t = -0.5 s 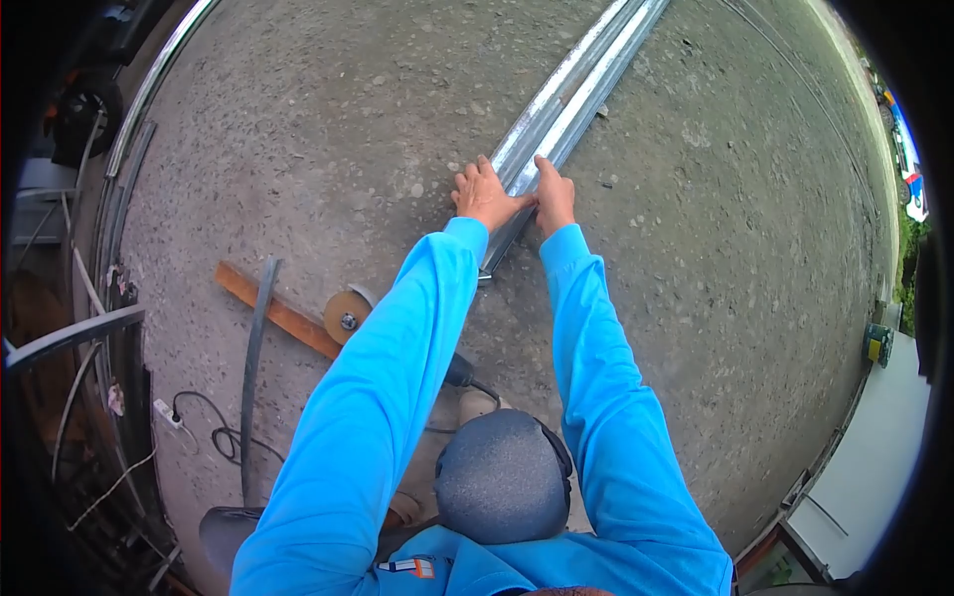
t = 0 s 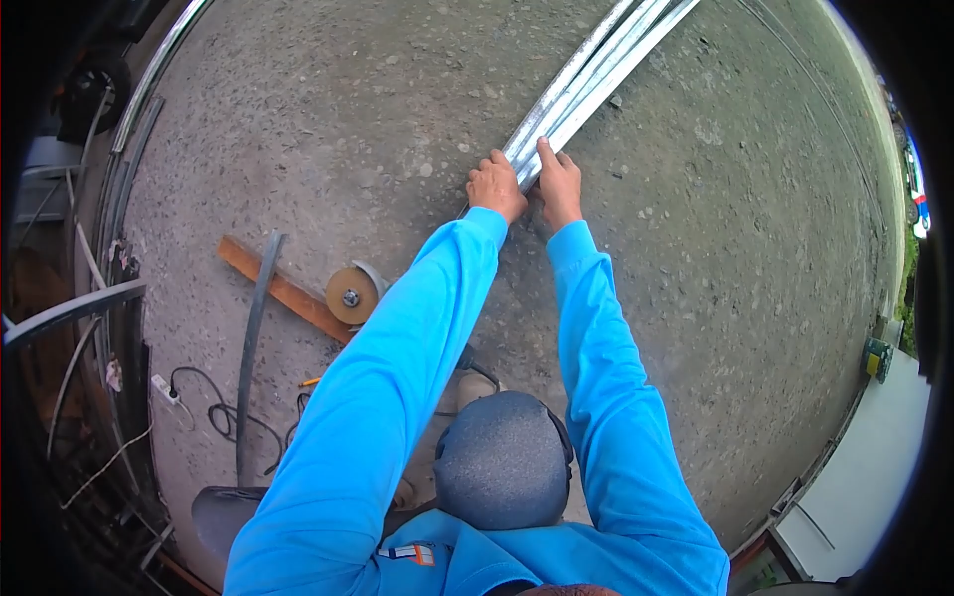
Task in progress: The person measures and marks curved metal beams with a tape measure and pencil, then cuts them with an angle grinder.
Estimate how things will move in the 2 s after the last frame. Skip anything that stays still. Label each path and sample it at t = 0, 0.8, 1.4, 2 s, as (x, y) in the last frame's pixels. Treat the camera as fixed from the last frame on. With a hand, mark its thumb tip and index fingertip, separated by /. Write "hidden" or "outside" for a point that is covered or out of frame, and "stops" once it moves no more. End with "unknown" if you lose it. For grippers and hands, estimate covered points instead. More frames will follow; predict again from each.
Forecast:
bundle of shiny metal beams: (574, 97) (571, 118) (460, 159) (338, 327)
left hand: (517, 196)/(495, 163) (531, 236)/(495, 186) (393, 311)/(383, 241) (254, 482)/(242, 428)
right hand: (544, 140)/(538, 152) (530, 164)/(521, 167) (421, 203)/(389, 204) (534, 165)/(452, 128)

